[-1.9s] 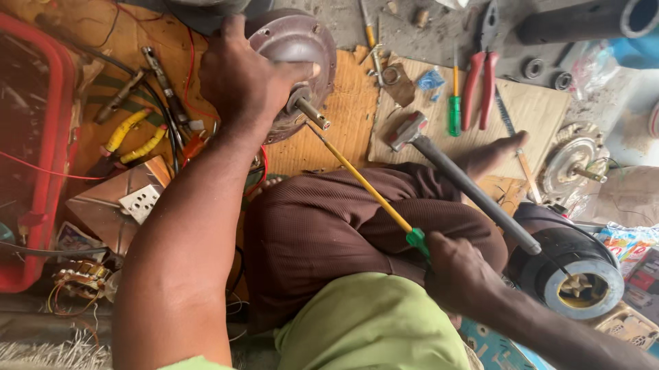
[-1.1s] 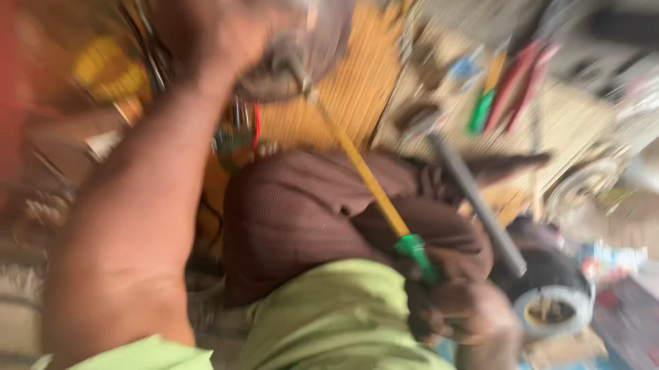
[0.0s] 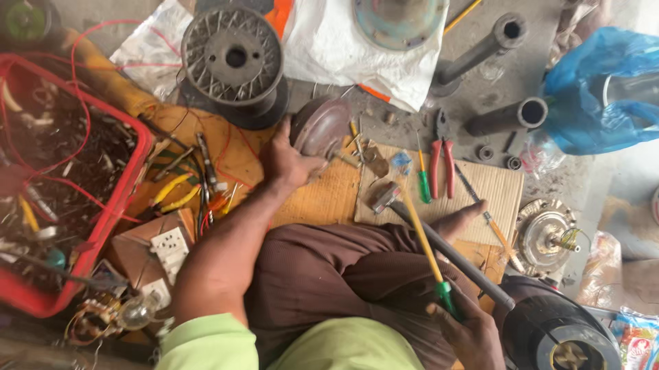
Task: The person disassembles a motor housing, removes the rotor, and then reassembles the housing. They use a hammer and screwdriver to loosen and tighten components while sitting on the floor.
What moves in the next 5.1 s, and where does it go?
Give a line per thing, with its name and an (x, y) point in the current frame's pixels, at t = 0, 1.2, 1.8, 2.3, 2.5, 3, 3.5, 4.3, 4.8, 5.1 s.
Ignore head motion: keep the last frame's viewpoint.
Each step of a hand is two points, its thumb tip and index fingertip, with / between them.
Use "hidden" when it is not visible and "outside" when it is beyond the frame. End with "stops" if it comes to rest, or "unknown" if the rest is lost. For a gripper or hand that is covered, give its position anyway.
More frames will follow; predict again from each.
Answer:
round maroon motor housing: (319, 131) (294, 164) (303, 162) (300, 162) (311, 158) (324, 151) (298, 173) (320, 180) (304, 163) (304, 162)
long yellow screwdriver with green handle: (424, 245) (374, 236) (372, 241) (378, 224) (381, 243) (447, 239) (396, 249) (390, 243) stops
left hand: (326, 163)/(291, 111) (305, 171)/(276, 120) (317, 168)/(291, 120) (314, 165)/(288, 114) (322, 174)/(300, 123) (337, 187)/(301, 137) (303, 195)/(284, 142) (328, 206)/(309, 156) (307, 180)/(277, 125) (310, 177)/(277, 124)
right hand: (433, 307)/(441, 287) (408, 294)/(410, 270) (424, 329)/(425, 312) (445, 314)/(425, 297) (420, 326)/(404, 302) (433, 327)/(434, 314) (423, 317)/(427, 292) (428, 307)/(428, 290) (424, 305)/(426, 283) (422, 306)/(424, 283)

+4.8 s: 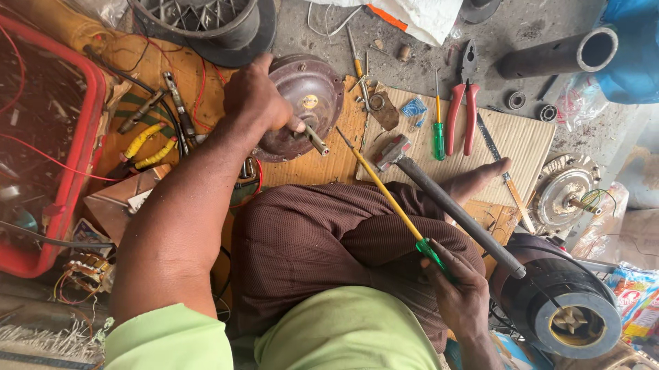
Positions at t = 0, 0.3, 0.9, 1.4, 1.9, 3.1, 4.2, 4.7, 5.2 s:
round maroon motor housing: (299, 107) (298, 106) (301, 105) (305, 96) (298, 100) (294, 108) (294, 136) (348, 137) (331, 131)
long yellow screwdriver with green handle: (393, 203) (393, 204) (391, 203) (386, 195) (390, 208) (396, 187) (399, 85) stops
left hand: (302, 128)/(264, 57) (306, 124)/(264, 54) (307, 126)/(272, 55) (306, 108)/(288, 46) (309, 99)/(274, 37) (304, 106)/(274, 52) (332, 113)/(324, 128) (373, 146)/(357, 159) (377, 141)/(357, 153)
right hand: (427, 266)/(431, 243) (424, 267)/(429, 244) (420, 265)/(426, 243) (429, 254)/(421, 243) (418, 259)/(426, 235) (423, 295)/(408, 267) (389, 162)/(400, 171) (399, 97)/(399, 111) (455, 136)/(462, 131)

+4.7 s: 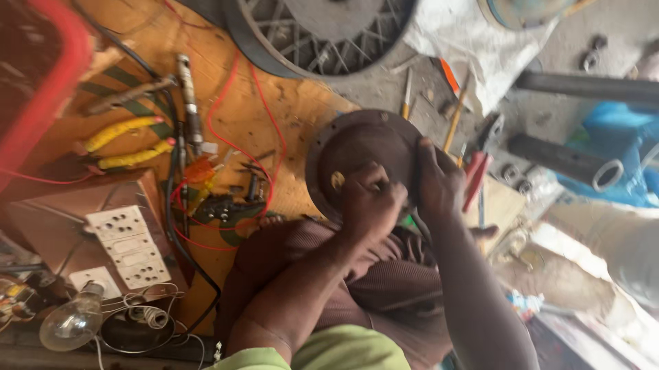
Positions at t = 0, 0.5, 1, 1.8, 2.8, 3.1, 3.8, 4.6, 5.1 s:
round maroon motor housing: (364, 166) (357, 162) (353, 158) (357, 156) (369, 169) (373, 178) (352, 146) (359, 166) (366, 174)
short yellow screwdriver with green handle: (454, 178) (454, 178) (439, 225) (383, 206) (369, 238) (372, 230) (374, 208) (372, 221) (364, 247)
hammer with gray metal handle: (441, 257) (441, 257) (441, 257) (441, 257) (441, 257) (441, 257) (441, 257) (448, 251) (557, 219)
left hand: (395, 187)/(379, 199) (402, 185)/(378, 192) (346, 170)/(350, 159) (347, 157)/(358, 152) (425, 193)/(406, 210) (419, 195)/(399, 206) (381, 164)/(361, 172) (394, 195)/(379, 200) (401, 205)/(389, 215)
right hand: (426, 142)/(414, 149) (449, 182)/(452, 176) (435, 207)/(440, 188) (388, 224)/(390, 203) (427, 137)/(428, 130) (409, 134)/(403, 149) (421, 227)/(443, 207) (421, 225)/(435, 207) (551, 192)/(533, 192)

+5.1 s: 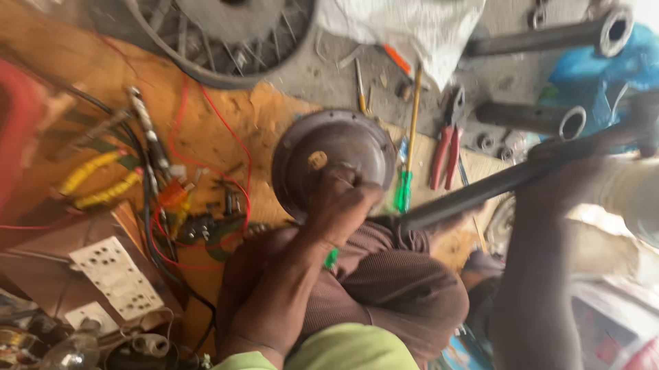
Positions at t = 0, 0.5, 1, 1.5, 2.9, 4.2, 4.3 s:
round maroon motor housing: (334, 166) (331, 156) (370, 220) (352, 142) (321, 157) stops
short yellow screwdriver with green handle: (338, 236) (346, 211) (373, 296) (369, 198) (340, 199) stops
hammer with gray metal handle: (525, 173) (445, 249) (436, 273) (436, 273) (451, 279) (440, 275) (437, 272)
left hand: (373, 190)/(363, 202) (371, 178)/(362, 193) (426, 248)/(423, 246) (390, 166)/(377, 177) (358, 160)/(344, 166) (359, 167)/(347, 170) (360, 168)/(348, 171)
right hand: (524, 150)/(508, 153) (436, 183)/(426, 189) (335, 185)/(331, 168) (454, 232)/(457, 225) (441, 235)/(444, 217) (438, 227)/(425, 231) (440, 226)/(426, 228)

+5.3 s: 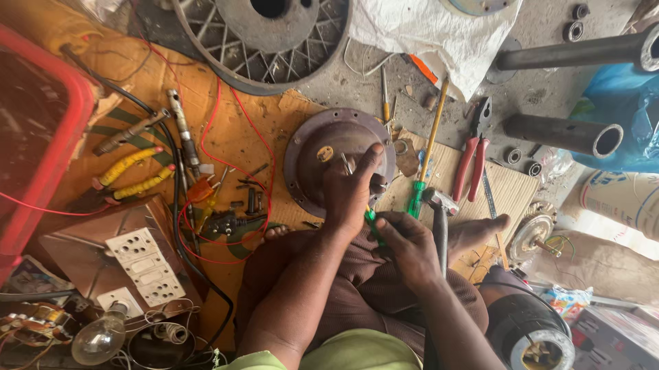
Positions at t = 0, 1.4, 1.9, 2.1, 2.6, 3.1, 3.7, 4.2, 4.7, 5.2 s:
round maroon motor housing: (339, 162) (348, 155) (348, 161) (332, 158) (345, 161) (340, 159) (341, 160) (340, 160) (342, 162) (369, 183)
short yellow screwdriver with green handle: (366, 203) (374, 200) (362, 205) (358, 202) (359, 201) (356, 203) (357, 202) (357, 203) (358, 205) (379, 236)
hammer with gray metal handle: (441, 252) (442, 277) (578, 195) (475, 266) (469, 288) (478, 277) (514, 276) (468, 287) (449, 285) (437, 268)
left hand: (377, 150)/(375, 165) (389, 160)/(377, 173) (382, 170)/(375, 178) (380, 170)/(371, 182) (379, 171)/(371, 182) (375, 169)/(368, 181) (378, 170)/(364, 180) (377, 170)/(364, 182) (380, 174)/(366, 186) (409, 211)/(397, 228)
right hand: (382, 221)/(375, 214) (428, 223)/(457, 209) (624, 144)/(602, 146) (455, 182)/(443, 192) (472, 226)/(449, 225) (474, 223)/(463, 220) (525, 217)/(513, 208) (465, 233)/(460, 224) (444, 203)/(445, 197) (368, 137)/(374, 125)

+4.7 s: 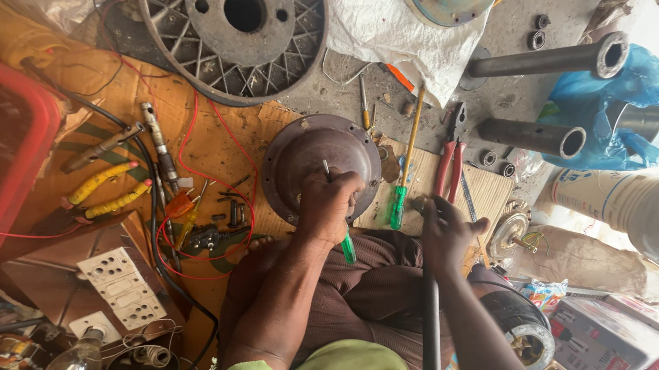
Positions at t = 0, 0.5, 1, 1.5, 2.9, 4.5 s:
round maroon motor housing: (321, 171) (349, 190) (330, 178) (327, 173) (327, 179) (320, 164)
short yellow screwdriver with green handle: (339, 213) (360, 243) (358, 243) (348, 215) (345, 217) (266, 210)
hammer with gray metal handle: (430, 288) (416, 275) (416, 275) (429, 292) (429, 290) (477, 305)
left hand: (359, 181)/(346, 193) (389, 216)/(378, 234) (377, 184)/(365, 187) (363, 185)/(354, 196) (363, 185)/(352, 193) (276, 212)/(278, 220)
right hand: (424, 207)/(424, 201) (347, 145)/(353, 132) (371, 259)/(366, 254) (430, 231)/(442, 223) (429, 210)/(431, 209) (442, 213)/(430, 194)

